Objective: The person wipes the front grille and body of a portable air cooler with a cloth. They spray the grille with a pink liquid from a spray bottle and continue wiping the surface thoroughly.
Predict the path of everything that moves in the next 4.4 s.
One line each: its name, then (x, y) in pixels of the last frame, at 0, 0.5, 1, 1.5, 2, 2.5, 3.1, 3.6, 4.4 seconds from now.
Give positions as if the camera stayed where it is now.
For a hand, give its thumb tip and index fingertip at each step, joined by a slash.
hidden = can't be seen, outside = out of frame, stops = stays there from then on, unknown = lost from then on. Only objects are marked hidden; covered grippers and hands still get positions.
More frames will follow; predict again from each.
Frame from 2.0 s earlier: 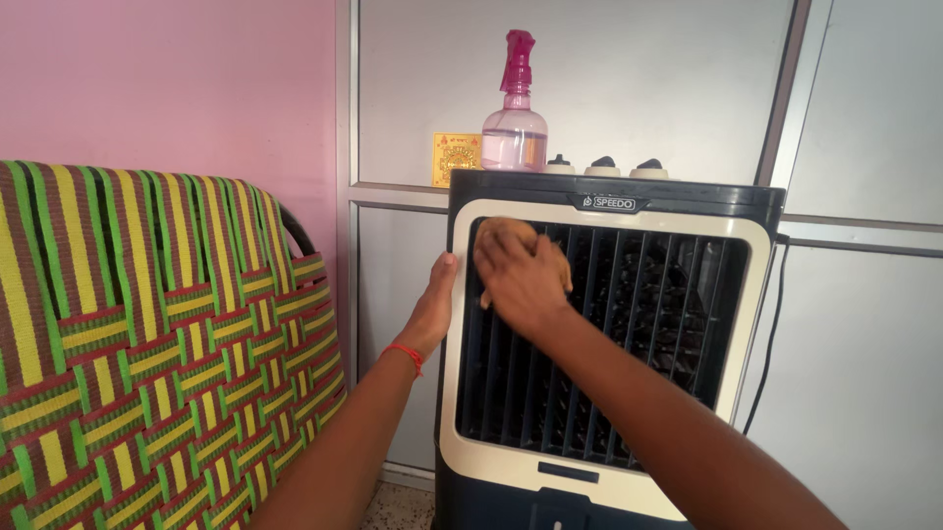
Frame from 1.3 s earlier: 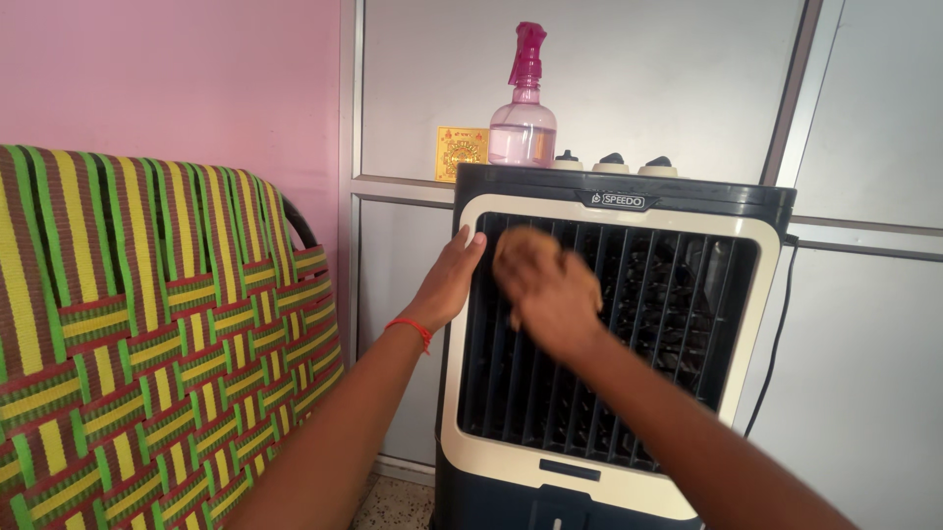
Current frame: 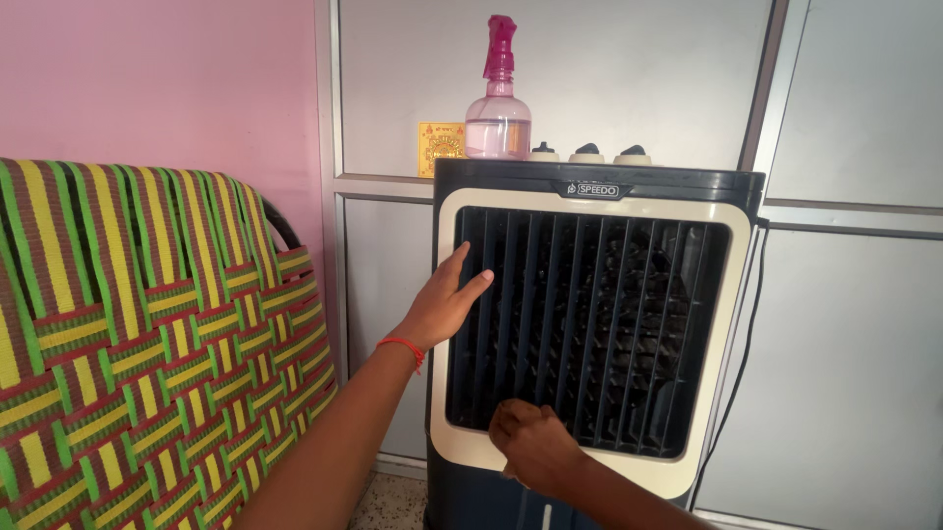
tan cleaning cloth: (516, 427) (542, 293) (555, 258) (555, 349) (563, 334) (581, 284) (602, 272) (634, 264) (625, 233)
left hand: (489, 273)/(463, 248) (509, 271)/(485, 244) (513, 267)/(489, 239) (524, 273)/(498, 240) (536, 284)/(510, 246) (543, 281)/(516, 241) (562, 285)/(544, 242) (593, 244)/(592, 184) (562, 209)/(584, 169)
right hand: (503, 479)/(492, 423) (522, 339)/(520, 288) (537, 308)/(526, 258) (539, 403)/(524, 353) (546, 385)/(525, 337) (565, 340)/(552, 287) (581, 324)/(569, 272) (613, 306)/(598, 261) (593, 276)/(588, 199)

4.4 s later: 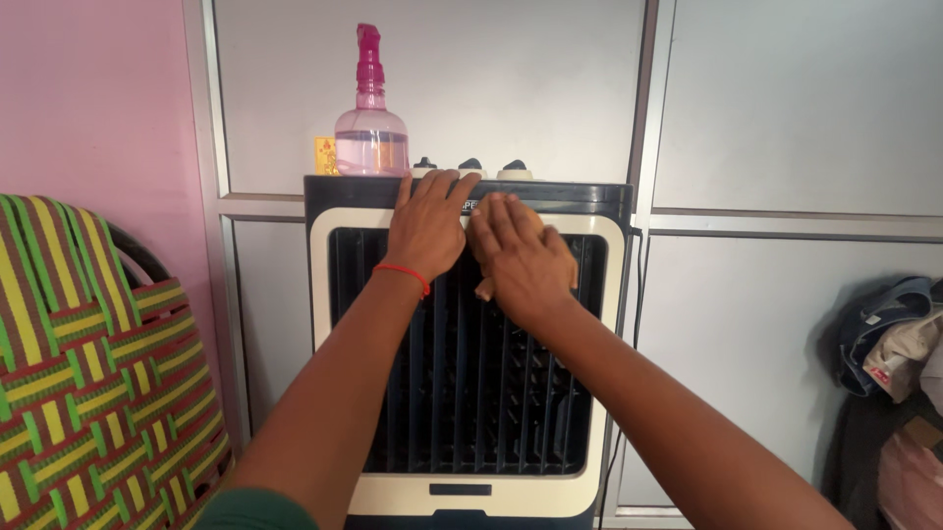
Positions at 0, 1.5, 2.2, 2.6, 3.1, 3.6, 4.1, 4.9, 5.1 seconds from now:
tan cleaning cloth: (516, 238) (570, 225) (575, 219) (570, 221) (543, 219) (616, 217) (600, 319) (541, 368) (535, 353)
left hand: (454, 218)/(472, 176) (460, 237)/(469, 176) (470, 245)/(465, 174) (476, 248)/(471, 178) (471, 246)/(471, 178) (471, 244)/(467, 178) (463, 256)/(468, 179) stops
right hand: (490, 283)/(477, 206) (528, 254)/(567, 187) (531, 260)/(555, 195) (541, 265)/(550, 188) (518, 266)/(519, 194) (599, 209)/(619, 173) (577, 340)/(588, 278) (520, 405)/(501, 359) (529, 393)/(502, 352)

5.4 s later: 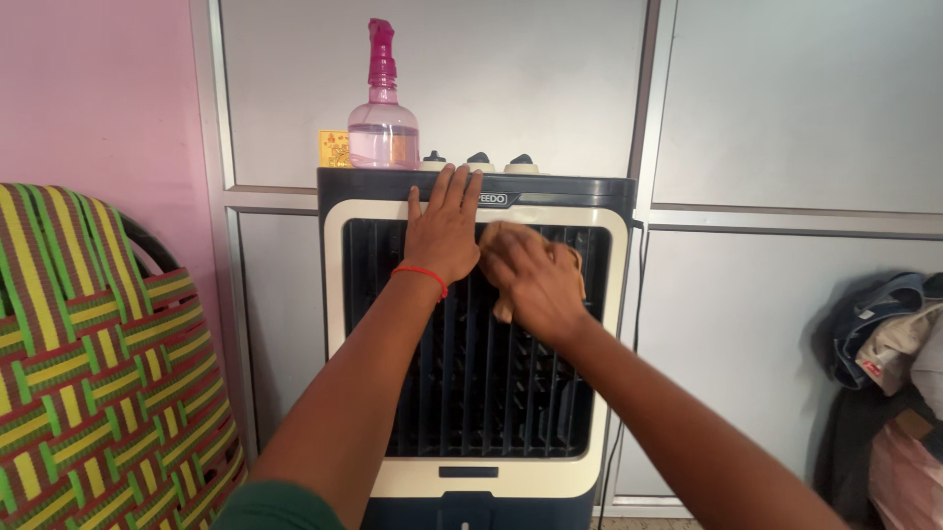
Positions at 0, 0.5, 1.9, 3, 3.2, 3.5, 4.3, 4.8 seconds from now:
tan cleaning cloth: (528, 259) (521, 389) (510, 258) (479, 385) (482, 431) (463, 438) (443, 436) (469, 426)
left hand: (466, 236)/(476, 172) (462, 241)/(477, 173) (419, 311)/(405, 257) (399, 347)/(404, 295) (403, 366)/(406, 315) (416, 430)/(417, 378) (408, 470)/(411, 411) (405, 464)/(411, 402)
right hand: (506, 284)/(485, 251) (524, 437)/(490, 399) (492, 291)/(473, 252) (471, 419)/(446, 389) (488, 479)/(453, 441) (465, 481)/(437, 451) (442, 470)/(421, 438) (462, 471)/(452, 427)

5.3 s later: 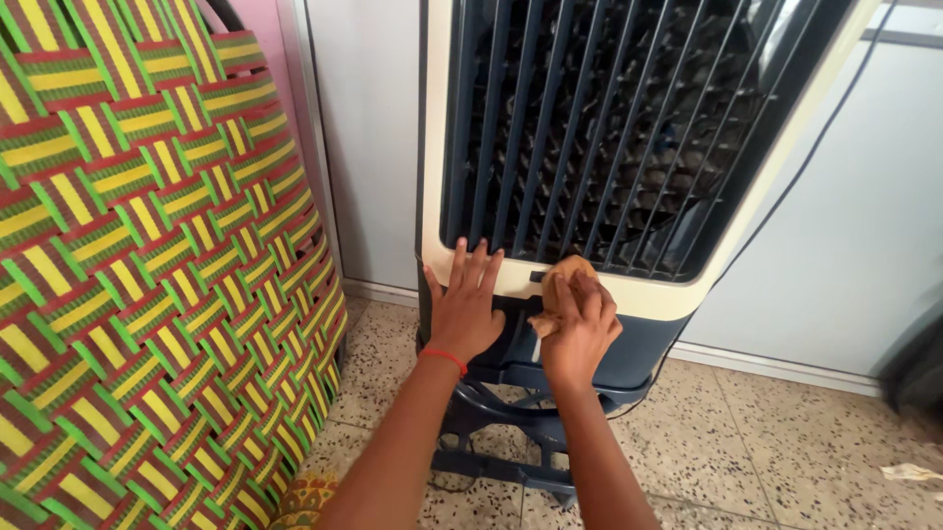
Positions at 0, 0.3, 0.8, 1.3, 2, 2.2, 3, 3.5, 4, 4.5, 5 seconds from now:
tan cleaning cloth: (570, 291) (486, 255) (531, 277) (498, 289) (499, 279) (503, 283) (523, 299) (485, 267) (502, 334) (551, 316) (542, 324)
left hand: (495, 317)/(496, 255) (489, 312)/(461, 255) (465, 282)/(458, 232) (456, 293)/(463, 239) (464, 290)/(468, 242) (466, 295)/(467, 250) (458, 292)/(444, 263) (425, 289)/(407, 268) (474, 288)/(448, 262) (508, 289)/(472, 260) (519, 295)/(478, 262)
right hand: (533, 313)/(559, 276) (475, 285)/(470, 258) (517, 308)/(511, 271) (484, 314)/(472, 280) (484, 306)/(474, 274) (497, 308)/(484, 276) (498, 313)/(519, 278) (467, 297)/(464, 263) (458, 365)/(457, 333) (545, 340)/(542, 303) (520, 347)/(515, 310)

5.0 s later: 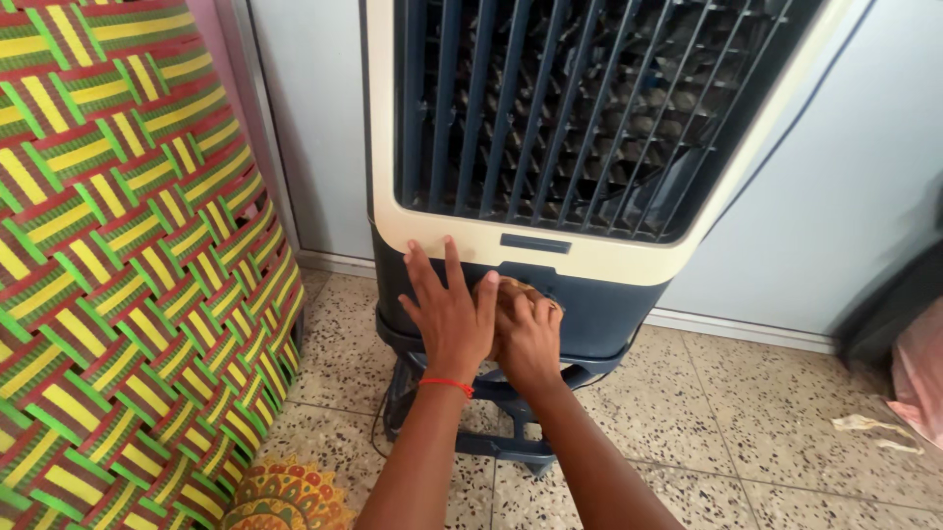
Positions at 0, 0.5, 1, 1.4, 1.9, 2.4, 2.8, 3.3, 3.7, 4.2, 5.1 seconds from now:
tan cleaning cloth: (519, 303) (540, 313) (516, 301) (533, 339) (526, 308) (539, 344) (576, 301) (561, 328) (555, 320) (586, 354) (597, 348)
left hand: (492, 273)/(446, 238) (489, 283)/(447, 252) (496, 286)/(455, 250) (512, 291)/(467, 256) (519, 293)/(477, 261) (510, 285)/(474, 258) (520, 281)/(487, 246) (528, 284)/(493, 248) (532, 290)/(496, 254) (548, 306)/(514, 267) (539, 291)/(510, 258)
right hand: (495, 330)/(488, 290) (527, 339)/(538, 296) (495, 320)/(498, 289) (503, 365)/(505, 322) (509, 329)/(506, 293) (532, 366)/(527, 342) (545, 321)/(560, 284) (546, 346)/(552, 321) (530, 343)/(523, 321) (577, 372)/(573, 343) (600, 342)/(607, 334)

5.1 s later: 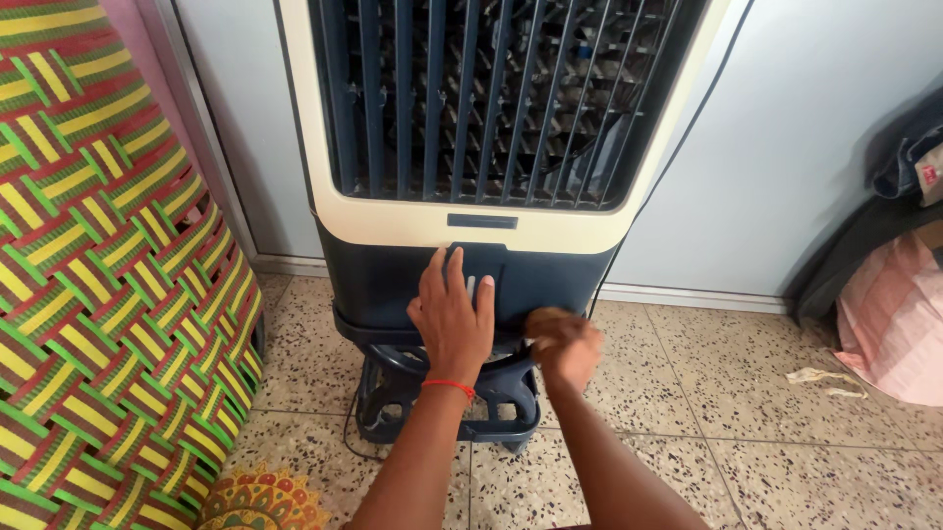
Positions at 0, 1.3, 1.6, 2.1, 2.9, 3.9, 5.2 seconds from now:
tan cleaning cloth: (554, 331) (520, 285) (482, 252) (516, 252) (471, 262) (451, 312) (447, 237)
left hand: (486, 281)/(458, 251) (444, 264)/(408, 226) (431, 260)/(396, 226) (427, 259)/(392, 222) (424, 261)/(389, 228) (390, 265)/(356, 236) (372, 268)/(335, 239)
right hand: (556, 326)/(563, 317) (491, 302)/(522, 262) (473, 283)/(471, 239) (490, 271)/(522, 223) (456, 288)/(455, 243) (446, 340)/(439, 311) (416, 262)/(431, 228)

